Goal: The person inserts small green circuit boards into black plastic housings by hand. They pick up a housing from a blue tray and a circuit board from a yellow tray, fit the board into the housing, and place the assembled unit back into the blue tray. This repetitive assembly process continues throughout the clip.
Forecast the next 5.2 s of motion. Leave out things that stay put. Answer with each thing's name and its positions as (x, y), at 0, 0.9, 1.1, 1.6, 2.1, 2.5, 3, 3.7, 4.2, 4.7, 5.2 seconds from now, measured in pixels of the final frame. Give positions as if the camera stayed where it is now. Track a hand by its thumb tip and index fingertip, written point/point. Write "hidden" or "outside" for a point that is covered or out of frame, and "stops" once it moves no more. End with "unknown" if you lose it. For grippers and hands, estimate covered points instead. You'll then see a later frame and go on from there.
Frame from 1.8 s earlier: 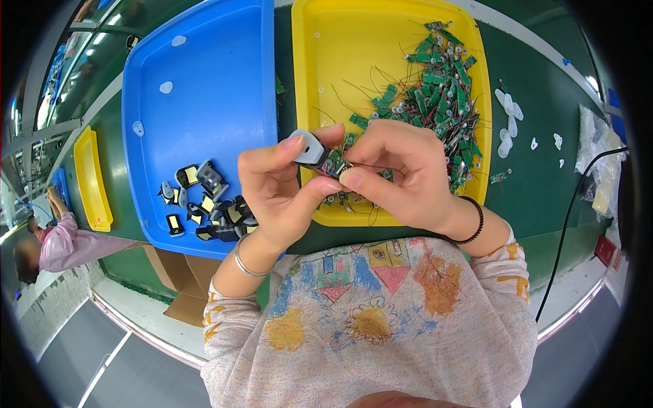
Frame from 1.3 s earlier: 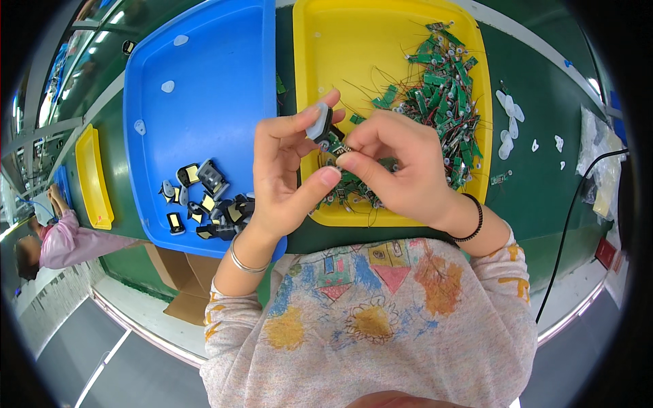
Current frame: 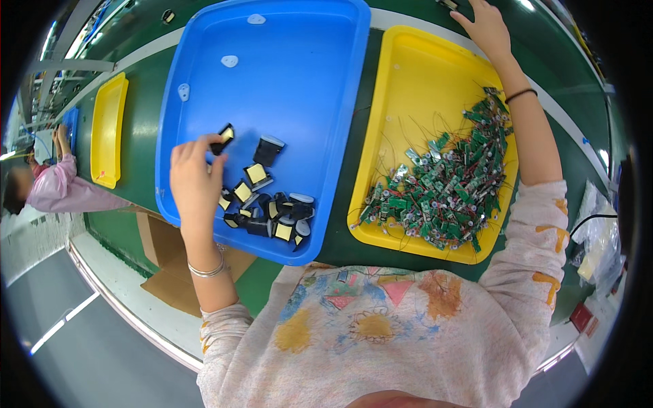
black plastic housing with grey cap: (222, 139) (404, 145) (403, 140) (421, 146) (425, 148) (426, 151) (430, 157) (432, 170) (432, 175) (416, 180) (412, 170)
small green circuit board: hidden (413, 174) (439, 151) (448, 165) (439, 174) (440, 176) (438, 180) (431, 190) (432, 194) (421, 198) (418, 175)
left hand: (224, 155)/(218, 139) (380, 151)/(378, 142) (383, 153)/(386, 137) (401, 166)/(401, 149) (404, 177)/(404, 150) (406, 178)/(404, 154) (411, 183)/(407, 160) (410, 194)/(407, 175) (414, 202)/(397, 181) (408, 206)/(391, 194) (400, 178)/(396, 155)
right hand: (460, 12)/(465, 1) (411, 172)/(422, 166) (428, 152)/(438, 150) (445, 170)/(455, 166) (429, 180)/(435, 161) (429, 178)/(432, 165) (426, 182)/(432, 168) (423, 198)/(435, 185) (428, 196)/(437, 188) (421, 203)/(431, 193) (426, 178)/(421, 167)

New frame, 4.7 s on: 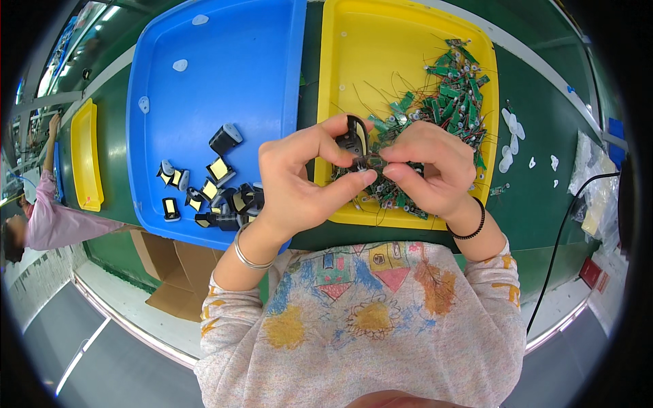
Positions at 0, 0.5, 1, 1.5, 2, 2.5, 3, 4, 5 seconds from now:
black plastic housing with grey cap: (355, 140) (351, 133) (356, 128) (360, 129) (363, 131) (355, 129) outside hidden hidden
small green circuit board: (379, 162) (375, 139) (381, 139) (380, 136) (378, 140) (368, 144) hidden hidden hidden
black plastic housing with grey cap: (225, 139) (225, 139) (225, 139) (225, 139) (225, 139) (225, 139) (245, 130) (314, 107) (342, 109)
small green circuit board: hidden hidden hidden hidden hidden hidden hidden (414, 123) (385, 121)
left hand: (368, 174)/(345, 164) (357, 146)/(345, 121) (365, 145)/(350, 102) (369, 149)/(355, 106) (365, 151)/(360, 108) (353, 149)/(354, 111) (267, 129)/(238, 92) (315, 115)/(319, 113) (339, 135)/(340, 114)
right hand: (381, 168)/(389, 155) (384, 141)/(378, 130) (384, 140)/(385, 134) (384, 143)/(385, 131) (381, 147)/(387, 154) (373, 155)/(379, 147) (364, 10)/outside (415, 131)/(424, 121) (387, 124)/(391, 114)

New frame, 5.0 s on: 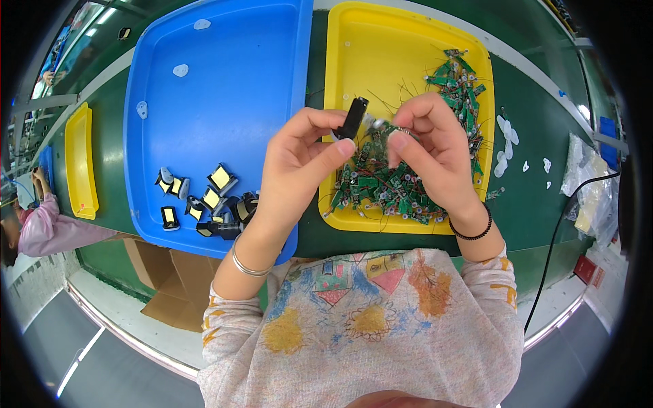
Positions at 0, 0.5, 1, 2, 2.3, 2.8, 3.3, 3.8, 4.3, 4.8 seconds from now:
black plastic housing with grey cap: (352, 119) (349, 113) (379, 157) (381, 145) (374, 140) (371, 138) (365, 141) (373, 151) (355, 153) (341, 142)
small green circuit board: (393, 132) (401, 123) (413, 126) (409, 157) (408, 165) (404, 166) (392, 165) (396, 163) (383, 167) (367, 150)
left hand: (348, 144)/(348, 124) (347, 141)/(340, 119) (370, 156)/(366, 154) (381, 178)/(366, 147) (378, 177)/(366, 150) (377, 179)/(357, 151) (371, 174)/(354, 153) (387, 193)/(357, 166) (361, 185)/(332, 172) (339, 156)/(333, 132)
right hand: (394, 134)/(398, 124) (403, 121)/(405, 123) (425, 115)/(416, 119) (395, 165)/(402, 149) (390, 169)/(401, 158) (386, 166)/(402, 160) (378, 172)/(389, 164) (384, 169)/(387, 160) (378, 175)/(384, 160) (374, 155)/(372, 144)

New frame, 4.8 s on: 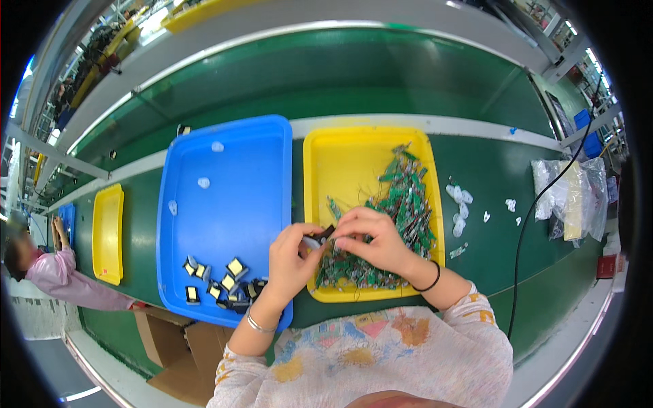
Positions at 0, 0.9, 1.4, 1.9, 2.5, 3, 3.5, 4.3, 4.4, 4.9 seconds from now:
black plastic housing with grey cap: (319, 238) (343, 217) (337, 222) (339, 221) (334, 223) (337, 127) (350, 98) (330, 114) stops
small green circuit board: (336, 241) (356, 220) (352, 225) (347, 226) (342, 231) hidden hidden hidden hidden hidden
black plastic housing with grey cap: (237, 268) (237, 268) (237, 268) (237, 268) (237, 268) hidden hidden (334, 210) (337, 212) (339, 215)
left hand: (321, 248)/(315, 231) (340, 221)/(345, 198) (337, 228)/(338, 198) (339, 236)/(338, 200) (334, 239)/(336, 208) (262, 256)/(253, 244) (250, 254)/(240, 253) (329, 232)/(327, 216) (334, 237)/(331, 221) (338, 240)/(334, 224)
right hand: (341, 243)/(339, 236) (360, 222)/(359, 213) (354, 231)/(356, 223) (350, 235)/(352, 233) (347, 240)/(353, 236) (351, 140)/(351, 134) (349, 125)/(354, 114) (347, 230)/(352, 222) (349, 233)/(354, 225) (349, 236)/(356, 229)

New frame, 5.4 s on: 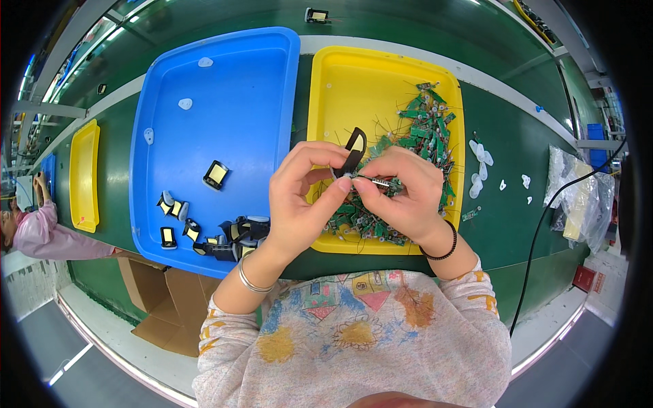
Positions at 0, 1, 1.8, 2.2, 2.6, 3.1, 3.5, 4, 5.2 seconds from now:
black plastic housing with grey cap: (353, 154) (337, 164) (336, 162) (338, 163) (337, 165) (340, 166) (344, 163) (334, 169) (363, 32)
small green circuit board: (377, 183) (361, 181) (355, 165) (355, 164) (356, 164) (351, 165) (349, 167) (345, 177) hidden
left hand: (346, 181)/(343, 162) (339, 191)/(322, 183) (343, 175)/(332, 140) (346, 176)/(334, 137) (347, 175)/(333, 138) (347, 177)/(335, 138) (345, 178)/(340, 137) (341, 189)/(334, 142) (235, 188)/(221, 160)
right hand: (359, 180)/(368, 174) (358, 190)/(355, 173) (361, 172)/(363, 164) (364, 166)/(365, 161) (364, 168)/(367, 159) (360, 172)/(360, 161) (352, 179)/(354, 174) (349, 187)/(352, 174) (384, 44)/(384, 37)

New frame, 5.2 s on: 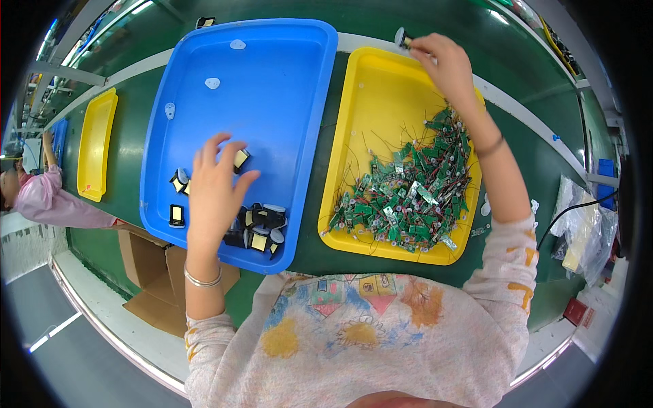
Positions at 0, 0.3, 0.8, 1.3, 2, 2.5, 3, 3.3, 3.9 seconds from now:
black plastic housing with grey cap: (240, 159) (235, 160) (363, 136) (366, 139) (377, 152) (382, 157) stops
small green circuit board: hidden hidden (433, 122) (409, 161) (409, 172) (398, 189) (392, 192) stops
left hand: (253, 176)/(242, 146) (235, 177)/(228, 165) (338, 147)/(349, 136) (349, 154)/(356, 140) (365, 177)/(366, 157) (370, 185)/(368, 164) (373, 191)/(371, 166) stops
right hand: (415, 52)/(416, 45) (413, 39)/(412, 32) (437, 123)/(438, 117) (394, 160)/(395, 152) (398, 173)/(396, 160) (384, 197)/(399, 182) (381, 205)/(400, 189) stops

